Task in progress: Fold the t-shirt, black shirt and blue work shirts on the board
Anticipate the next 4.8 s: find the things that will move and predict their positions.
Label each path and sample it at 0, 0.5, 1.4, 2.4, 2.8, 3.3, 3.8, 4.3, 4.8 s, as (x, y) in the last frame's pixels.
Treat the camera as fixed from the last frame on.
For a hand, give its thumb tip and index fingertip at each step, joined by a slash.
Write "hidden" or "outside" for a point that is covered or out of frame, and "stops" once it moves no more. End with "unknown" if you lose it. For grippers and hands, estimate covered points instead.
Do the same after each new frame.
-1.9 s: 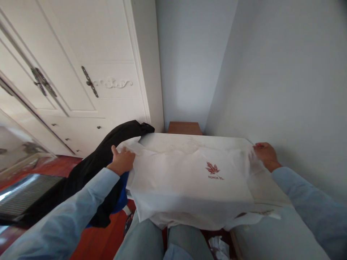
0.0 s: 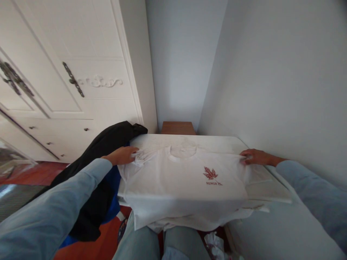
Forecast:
white t-shirt with red leaf logo: (184, 188) (188, 187) (186, 184) (182, 176) (179, 173) (182, 176) stops
left hand: (133, 158)/(139, 152) (120, 148)/(126, 144) (165, 153)/(165, 146) (166, 143)/(166, 138) (164, 164)/(165, 153) (158, 164)/(160, 155) (161, 162)/(162, 153) (158, 156)/(159, 152) (137, 149)/(135, 145)
right hand: (240, 161)/(241, 160) (245, 151)/(250, 154) (202, 153)/(200, 146) (195, 142)/(193, 136) (193, 179)/(188, 165) (232, 177)/(227, 166) (237, 163)/(232, 157) (196, 159)/(194, 151) (192, 158)/(190, 152)

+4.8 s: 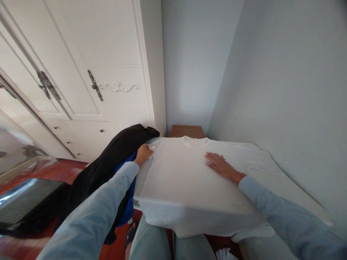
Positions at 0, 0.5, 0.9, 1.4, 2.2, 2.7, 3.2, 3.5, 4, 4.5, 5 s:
left hand: (150, 151)/(148, 148) (140, 142)/(139, 136) (147, 146)/(145, 142) (155, 150)/(151, 148) (140, 133)/(140, 129) (151, 149)/(152, 146) (169, 148)/(168, 142) (180, 157)/(177, 150) (174, 155)/(171, 148) (173, 155)/(171, 148) unknown
right hand: (206, 164)/(204, 157) (209, 164)/(205, 158) (209, 164)/(206, 158) (208, 164)/(205, 158) (208, 164)/(205, 158) (209, 164)/(205, 158) (208, 164)/(205, 157) (210, 162)/(207, 155) (221, 157)/(218, 151) stops

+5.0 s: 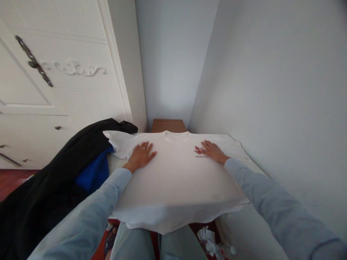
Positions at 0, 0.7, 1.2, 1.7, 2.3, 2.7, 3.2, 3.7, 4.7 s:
right hand: (201, 150)/(199, 143) (202, 149)/(199, 143) (201, 149)/(199, 143) (189, 203)/(183, 179) (236, 188)/(229, 173) (247, 207)/(245, 196) (220, 216)/(219, 207) (234, 230)/(230, 227) (228, 235)/(227, 235)

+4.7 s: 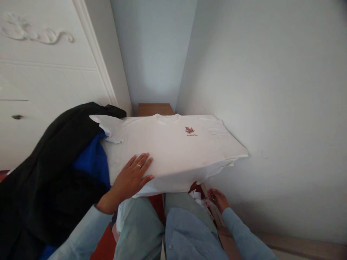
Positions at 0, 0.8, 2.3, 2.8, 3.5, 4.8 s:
left hand: (153, 177)/(153, 160) (152, 177)/(153, 161) (161, 136)/(156, 130) stops
right hand: (212, 189)/(211, 191) (233, 156)/(234, 164) (219, 128)/(220, 129) unknown

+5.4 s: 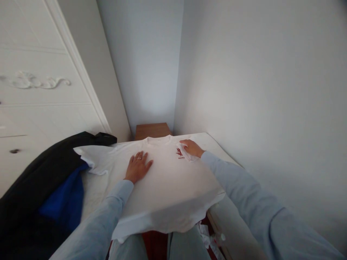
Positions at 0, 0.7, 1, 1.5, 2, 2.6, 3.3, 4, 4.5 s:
white t-shirt with red leaf logo: (163, 182) (162, 182) (161, 181) (161, 181) (163, 181) (164, 187) (164, 187) (153, 190) (153, 190)
left hand: (151, 161)/(147, 154) (152, 161)/(147, 154) (151, 161)/(147, 154) (151, 161)/(148, 154) (151, 161)/(147, 154) (153, 161)/(149, 154) (145, 156)/(146, 156) (84, 156)/(82, 153) (135, 151)/(131, 143)
right hand: (184, 146)/(178, 143) (177, 142)/(179, 144) (179, 141)/(179, 143) (184, 139)/(184, 136) (185, 143)/(186, 139) (178, 144)/(180, 137) (171, 153)/(173, 146) stops

